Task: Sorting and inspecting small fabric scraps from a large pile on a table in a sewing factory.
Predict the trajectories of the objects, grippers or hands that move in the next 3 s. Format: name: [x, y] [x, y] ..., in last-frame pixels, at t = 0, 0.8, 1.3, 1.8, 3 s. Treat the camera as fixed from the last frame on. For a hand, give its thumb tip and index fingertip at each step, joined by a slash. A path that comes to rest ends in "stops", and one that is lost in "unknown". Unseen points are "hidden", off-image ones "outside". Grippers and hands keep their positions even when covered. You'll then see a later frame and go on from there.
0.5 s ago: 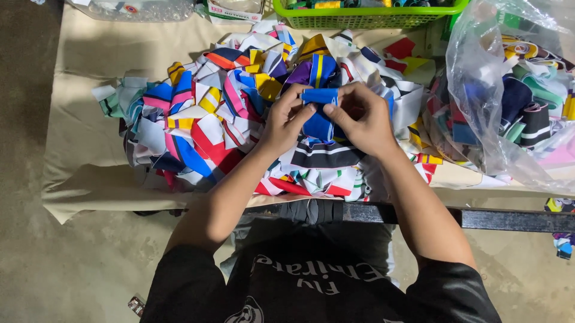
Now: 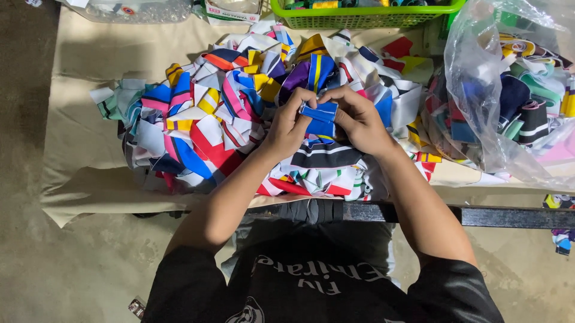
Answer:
blue fabric scrap: [321, 118] [319, 106] [324, 104] [322, 105] [524, 70]
left hand: [312, 107]/[312, 111] [314, 108]/[307, 97] [317, 113]/[319, 100] [316, 107]/[317, 97] [324, 114]/[327, 109]
right hand: [328, 108]/[322, 100] [337, 103]/[327, 88] [329, 103]/[327, 95] [328, 107]/[317, 104] [525, 104]/outside

